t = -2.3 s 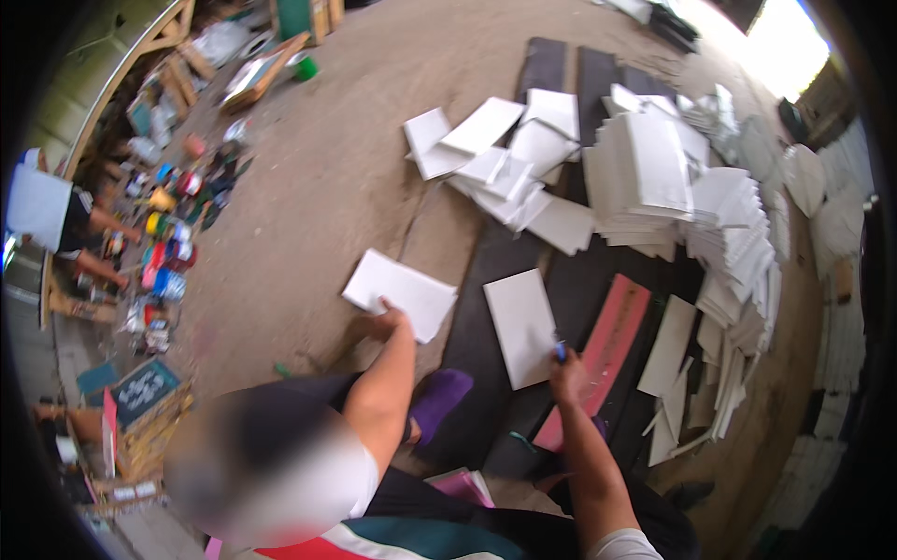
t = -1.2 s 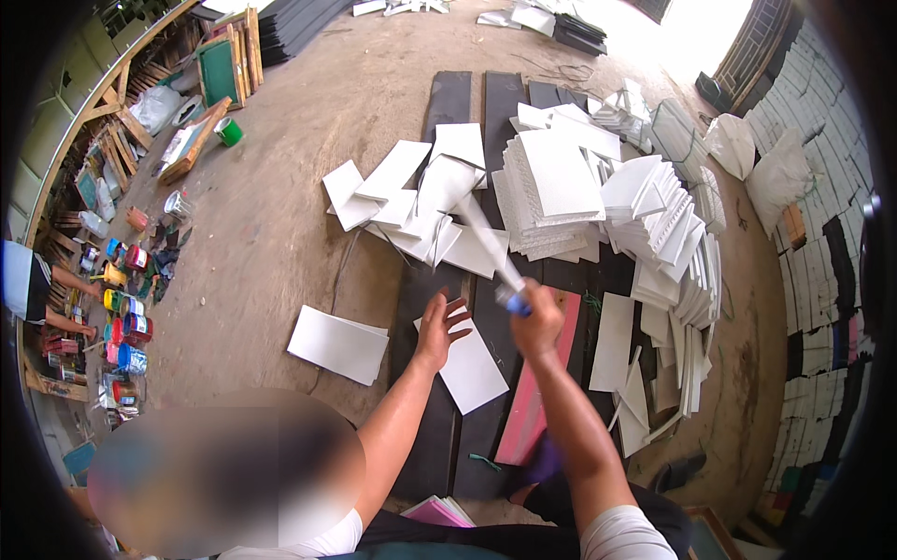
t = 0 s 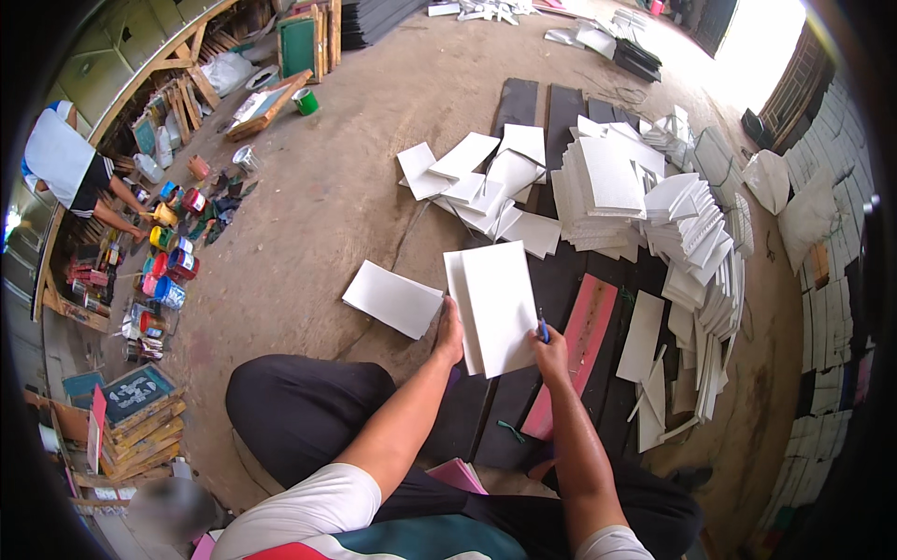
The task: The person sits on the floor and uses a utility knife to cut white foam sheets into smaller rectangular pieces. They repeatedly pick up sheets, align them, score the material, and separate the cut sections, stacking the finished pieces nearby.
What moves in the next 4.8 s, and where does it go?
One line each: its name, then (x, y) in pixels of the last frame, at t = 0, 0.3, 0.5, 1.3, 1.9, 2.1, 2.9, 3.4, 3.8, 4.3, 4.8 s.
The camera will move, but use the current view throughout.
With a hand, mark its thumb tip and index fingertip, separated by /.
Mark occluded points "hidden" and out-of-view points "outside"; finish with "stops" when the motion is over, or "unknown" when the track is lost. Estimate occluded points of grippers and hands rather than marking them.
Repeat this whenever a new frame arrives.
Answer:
blue utility knife: (542, 329) (536, 337) (536, 338) (538, 340) (529, 340) (551, 334) (440, 304) (608, 213) (626, 204) (574, 285) (550, 333)
narrow white foam sheet: (502, 307) (497, 313) (496, 314) (502, 324) (497, 328) (521, 322) stops
white foam sheet: (461, 311) (474, 316) (473, 317) (478, 324) (453, 312) (444, 316) (385, 295) stops
white foam sheet: (611, 174) (611, 174) (611, 174) (611, 174) (611, 174) (611, 174) (611, 174) (611, 174) (608, 178) (571, 240) (472, 321)
left hand: (445, 295)/(462, 295) (459, 298)/(478, 299) (456, 302)/(478, 301) (465, 313)/(486, 309) (455, 316)/(461, 322) (427, 313)/(425, 317) (388, 324)/(379, 332) (435, 304)/(420, 299) (459, 309)/(446, 302) (494, 288)/(494, 286) (460, 327)/(459, 322)
right hand: (531, 330)/(534, 328) (529, 336)/(535, 327) (529, 335)/(534, 337) (534, 338)/(538, 340) (517, 342)/(530, 352) (541, 335)/(549, 342) (428, 310)/(442, 303) (589, 209)/(621, 210) (601, 210)/(639, 216) (557, 283)/(570, 274) (536, 346)/(564, 336)

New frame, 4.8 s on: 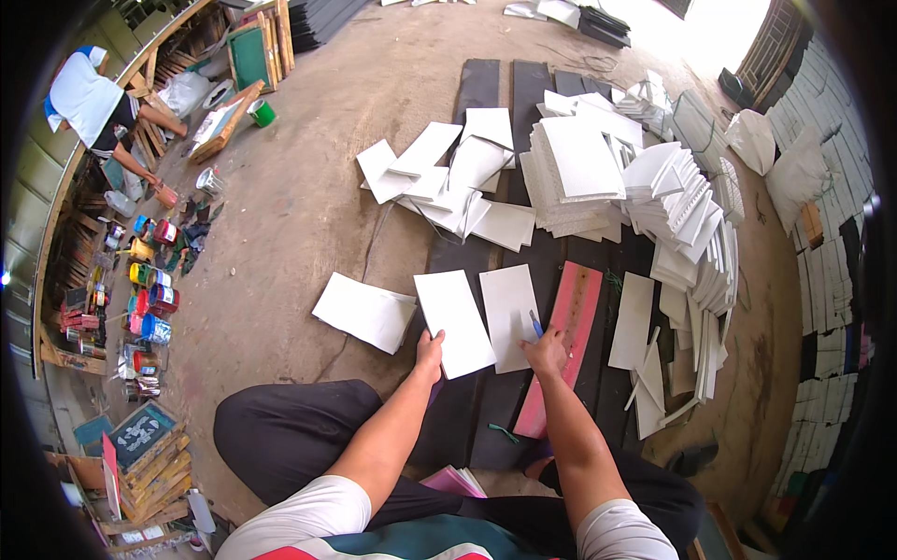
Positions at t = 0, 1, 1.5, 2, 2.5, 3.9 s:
blue utility knife: (537, 326) (506, 335) (577, 263) (615, 188) (464, 334) (393, 302)
narrow white foam sheet: (510, 316) (499, 320) (517, 294) stops
white foam sheet: (454, 322) (433, 324) (453, 300) (465, 289) (423, 288) (367, 321)
white foam sheet: (582, 158) (582, 158) (582, 158) (580, 157) (453, 274) (367, 312)
left hand: (442, 330)/(442, 324) (412, 331)/(417, 330) (438, 311)/(437, 304) (449, 297)/(446, 290) (420, 297)/(437, 291) (375, 344)/(378, 341)
right hand: (524, 341)/(552, 328) (484, 352)/(517, 347) (556, 267)/(585, 268) (588, 189)/(619, 194) (481, 330)/(470, 311) (396, 311)/(391, 294)

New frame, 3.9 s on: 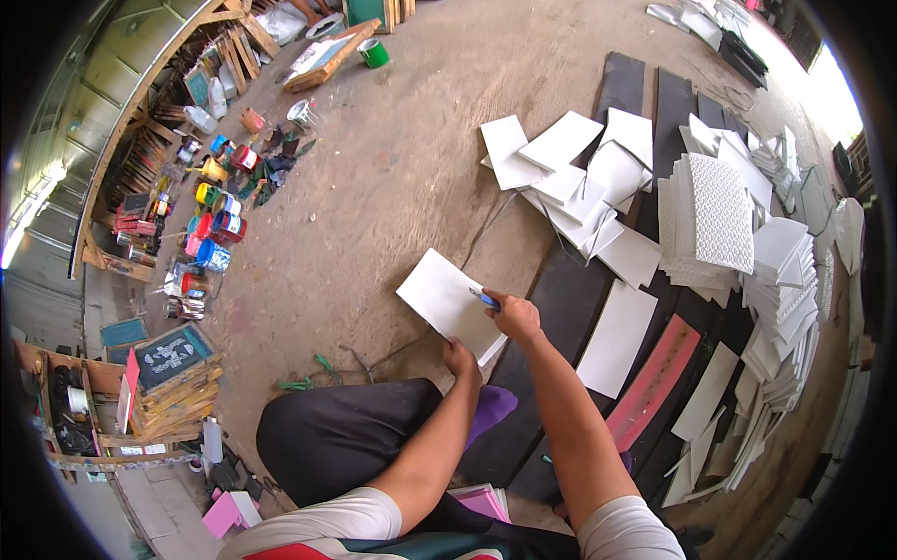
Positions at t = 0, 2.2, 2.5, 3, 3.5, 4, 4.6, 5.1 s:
blue utility knife: (486, 300) (636, 360) (648, 382) (644, 395) (643, 394) (642, 394) (643, 406) (668, 403)
narrow white foam sheet: (617, 337) (619, 342) (623, 348) (620, 356) (617, 354) (611, 355) (620, 378) (621, 389)
wide textured white foam sheet: (719, 210) (536, 319) (566, 328) (573, 338) (570, 331) (564, 334) (575, 370) (577, 379)
left hand: (450, 335)/(453, 331) (505, 310)/(511, 305) (562, 326)/(567, 321) (591, 366)/(590, 354) (587, 363)/(588, 349) (580, 365)/(583, 347) (622, 373)/(624, 349) (628, 388)/(623, 369)
right hand: (487, 311)/(486, 290) (624, 365)/(642, 364) (640, 375)/(648, 365) (638, 398)/(663, 380) (638, 399)/(666, 379) (633, 399)/(664, 379) (639, 406)/(663, 387) (658, 396)/(684, 378)

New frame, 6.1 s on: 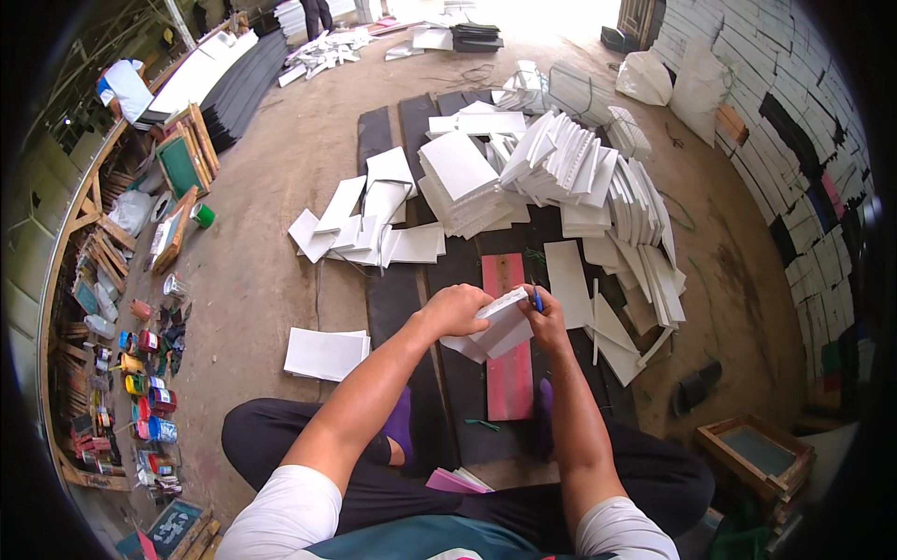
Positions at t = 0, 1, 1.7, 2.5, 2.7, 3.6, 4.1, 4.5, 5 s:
blue utility knife: (538, 301) (509, 325) (555, 312) (560, 320) (560, 320) (562, 320) (559, 325) stops
narrow white foam sheet: (498, 325) (478, 302) (513, 321) (512, 332) (512, 332) (506, 328) (511, 333) (516, 331) (519, 332)
wide textured white foam sheet: (479, 336) (472, 305) (509, 326) (508, 337) (508, 338) (504, 334) (508, 338) (512, 336) (516, 336)
left hand: (488, 324)/(496, 305) (484, 293)/(471, 311) (518, 321)/(507, 305) (519, 333)/(508, 312) (511, 336)/(508, 314) (438, 286)/(495, 306) (518, 312)/(513, 308) (528, 330)/(524, 317) (529, 327)/(519, 317)
right hand: (518, 300)/(517, 290) (496, 327)/(503, 308) (527, 321)/(527, 308) (532, 329)/(535, 316) (531, 329)/(534, 317) (532, 330)/(534, 318) (532, 331)/(534, 320) (527, 332)/(528, 322) (552, 346)/(562, 319)

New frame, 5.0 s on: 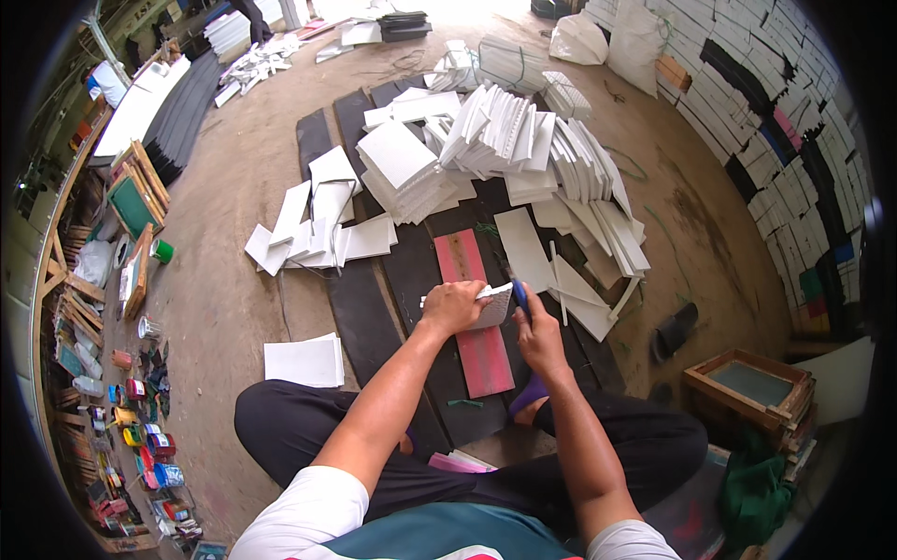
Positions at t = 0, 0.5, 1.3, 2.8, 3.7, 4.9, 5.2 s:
blue utility knife: (519, 293) (503, 303) (501, 304) (501, 308) (501, 316) stops
right hand: (519, 313)/(524, 286) (504, 331)/(511, 302) (503, 336)/(508, 303) (499, 333)/(508, 324) stops

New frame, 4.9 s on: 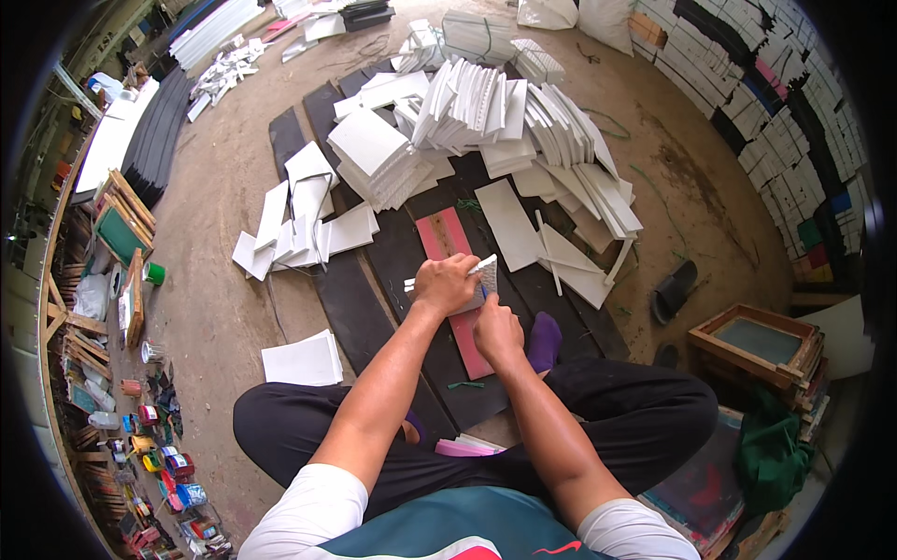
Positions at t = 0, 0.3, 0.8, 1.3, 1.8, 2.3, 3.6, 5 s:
blue utility knife: (485, 291) (485, 293) (485, 292) (487, 301) (487, 304) (488, 306) (503, 308) (496, 302)
narrow white foam sheet: (468, 283) (469, 284) (471, 287) (469, 286) (467, 296) (466, 297) (441, 303) (421, 335)
wide textured white foam sheet: (468, 287) (469, 289) (471, 291) (469, 291) (467, 300) (466, 301) (487, 307) (469, 300)
left hand: (479, 276)/(475, 266) (480, 274)/(475, 265) (482, 277)/(476, 268) (478, 276)/(474, 266) (476, 273)/(470, 266) (479, 286)/(475, 267) (490, 370)/(473, 322) (433, 264)/(424, 256)

